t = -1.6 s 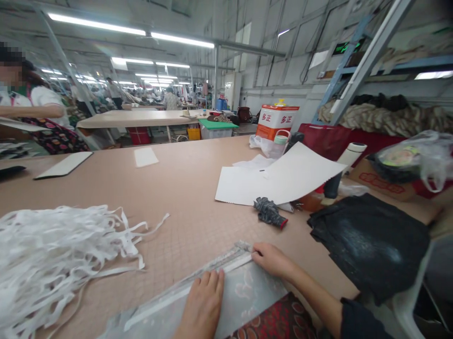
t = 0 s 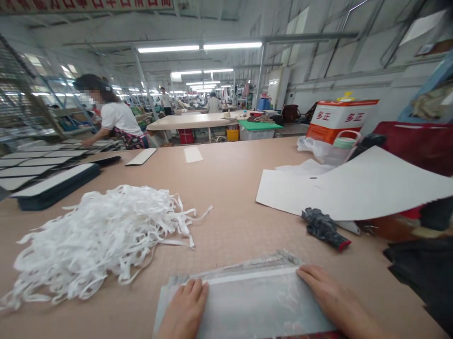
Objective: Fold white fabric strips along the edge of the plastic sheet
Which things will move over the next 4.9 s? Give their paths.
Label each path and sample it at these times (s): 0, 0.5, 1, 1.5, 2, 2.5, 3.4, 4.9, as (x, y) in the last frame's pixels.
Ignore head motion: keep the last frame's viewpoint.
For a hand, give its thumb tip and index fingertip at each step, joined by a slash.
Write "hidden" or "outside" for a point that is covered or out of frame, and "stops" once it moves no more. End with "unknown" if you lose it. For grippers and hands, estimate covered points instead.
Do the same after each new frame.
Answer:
gray-backed sheet with red ring pattern: (248, 306) (270, 295) (287, 293) (294, 292) (299, 296) (299, 297) hidden (255, 295)
white fabric strip: (244, 276) (248, 270) (249, 265) (252, 266) (255, 269) (254, 269) hidden hidden
left hand: (194, 301)/(210, 286) (219, 278)/(229, 277) (303, 264)/(299, 257) (297, 263)/(297, 263) (291, 265)/(299, 260) (292, 268)/(300, 260) unknown
right hand: (311, 286)/(293, 276) (312, 270)/(308, 270) (316, 269)/(314, 268) (311, 264)/(302, 248) (306, 257)/(304, 260) (306, 257)/(302, 257) unknown

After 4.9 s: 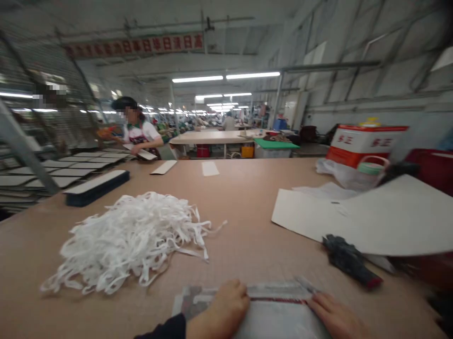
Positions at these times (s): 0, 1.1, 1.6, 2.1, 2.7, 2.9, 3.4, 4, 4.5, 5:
gray-backed sheet with red ring pattern: (269, 322) (262, 325) (252, 324) (258, 326) (259, 328) (258, 328) (259, 329) (247, 333) stops
left hand: (247, 309)/(248, 310) (210, 303)/(214, 301) (192, 314)/(200, 307) (189, 309)/(199, 308) (186, 310)/(200, 298) (185, 310)/(198, 298) (187, 310)/(201, 298) (190, 303)/(190, 298) (190, 300)/(190, 296) (188, 308)/(197, 300)
right hand: (320, 316)/(303, 309) (230, 320)/(228, 311) (205, 309)/(203, 310) (221, 319)/(216, 310) (215, 301)/(211, 306) (204, 313)/(201, 304) (207, 321)/(202, 307) (219, 308)/(212, 305) (204, 295)/(196, 297) (202, 289)/(195, 296)

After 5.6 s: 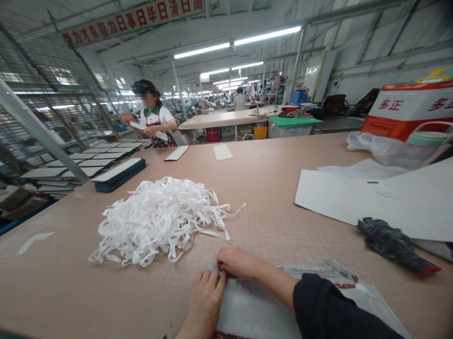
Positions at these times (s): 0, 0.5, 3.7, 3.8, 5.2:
white fabric strip: (231, 215) (231, 215) (231, 215) (232, 215) (284, 246)
left hand: (216, 283)/(225, 272) (217, 284)/(225, 274) (252, 302)/(257, 296) (244, 291)/(251, 279) (287, 269)/(281, 245)
right hand: (222, 268)/(220, 271) (228, 271)/(224, 277) (232, 262)/(220, 252) (231, 228)/(223, 223) (289, 265)/(282, 271)

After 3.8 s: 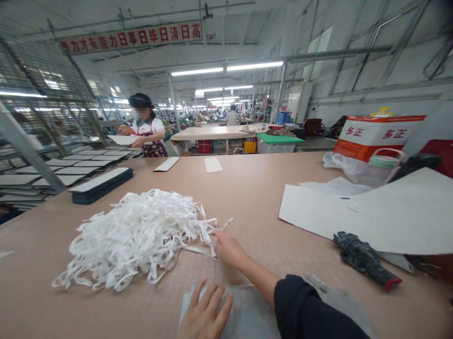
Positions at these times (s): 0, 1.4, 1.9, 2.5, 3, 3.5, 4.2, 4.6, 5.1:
gray-backed sheet with red and green floral pattern: (255, 315) (255, 315) (255, 315) (255, 315) (255, 315) (255, 315) (255, 315) (255, 315) (344, 301)
white fabric strip: (219, 231) (265, 263) (254, 285) (254, 316) (252, 300) (253, 297) (250, 292) (245, 292) (255, 289)
left hand: (226, 313)/(234, 299) (268, 286)/(263, 261) (226, 294)/(222, 312) (220, 317)/(218, 328) (204, 297)/(205, 304) (202, 297)/(204, 303) (210, 309)/(229, 295) (265, 306)/(274, 297) (270, 305)/(280, 299)
right hand: (217, 245)/(210, 239) (270, 282)/(263, 289) (313, 268)/(308, 263) (291, 314)/(290, 325) (301, 299)/(299, 305) (300, 296)/(297, 301) (302, 292)/(300, 297) (304, 294)/(300, 295) (339, 294)/(332, 292)

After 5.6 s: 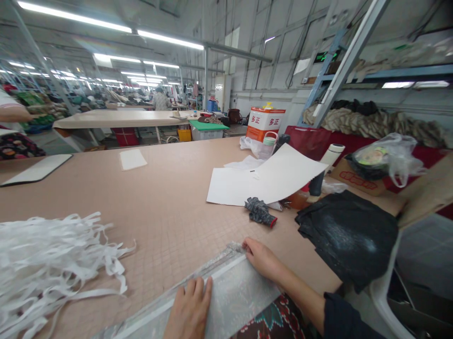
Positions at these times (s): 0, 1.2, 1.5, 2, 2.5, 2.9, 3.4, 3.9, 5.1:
gray-backed sheet with red and green floral pattern: (221, 301) (221, 306) (239, 299) (249, 290) (255, 290) (254, 290) (252, 289) (248, 297) (207, 323)
white fabric strip: (177, 300) (194, 288) (187, 289) (200, 284) (204, 280) (204, 282) (203, 283) (197, 287) hidden
left hand: (197, 302)/(212, 280) (158, 317)/(168, 318) (232, 269)/(234, 266) (243, 256)/(243, 258) (240, 263)/(245, 252) (242, 262)/(245, 253) (239, 259)/(244, 253) (235, 265)/(239, 263) (157, 321)/(167, 321)
right hand: (251, 254)/(243, 251) (255, 257)/(252, 260) (258, 259)/(254, 261) (252, 253)/(247, 244) (248, 247)/(247, 249) (247, 248)/(244, 246) (248, 243)/(243, 244) (246, 261)/(239, 263) (251, 266)/(242, 271)

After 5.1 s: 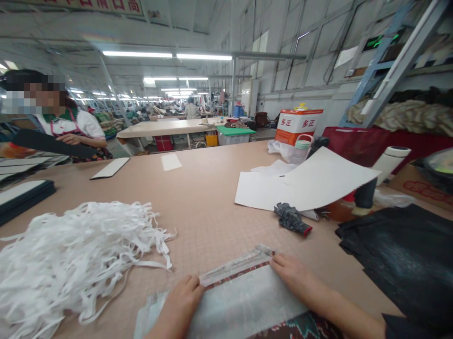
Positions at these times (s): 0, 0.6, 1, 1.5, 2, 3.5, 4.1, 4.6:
gray-backed sheet with red and green floral pattern: (241, 301) (217, 316) (217, 322) (222, 317) (221, 319) (213, 327) stops
left hand: (196, 294)/(203, 296) (183, 309)/(189, 303) (177, 310)/(180, 310) (159, 330)/(167, 322) (156, 330)/(165, 323) (157, 323)/(163, 319) (157, 322)/(166, 309) (157, 321)/(165, 309)
right hand: (280, 267)/(271, 270) (228, 297)/(223, 294) (208, 302)/(203, 303) (176, 317)/(173, 319) (166, 311)/(165, 318) (165, 300)/(161, 309) (165, 297)/(161, 302) (166, 296)/(163, 300)

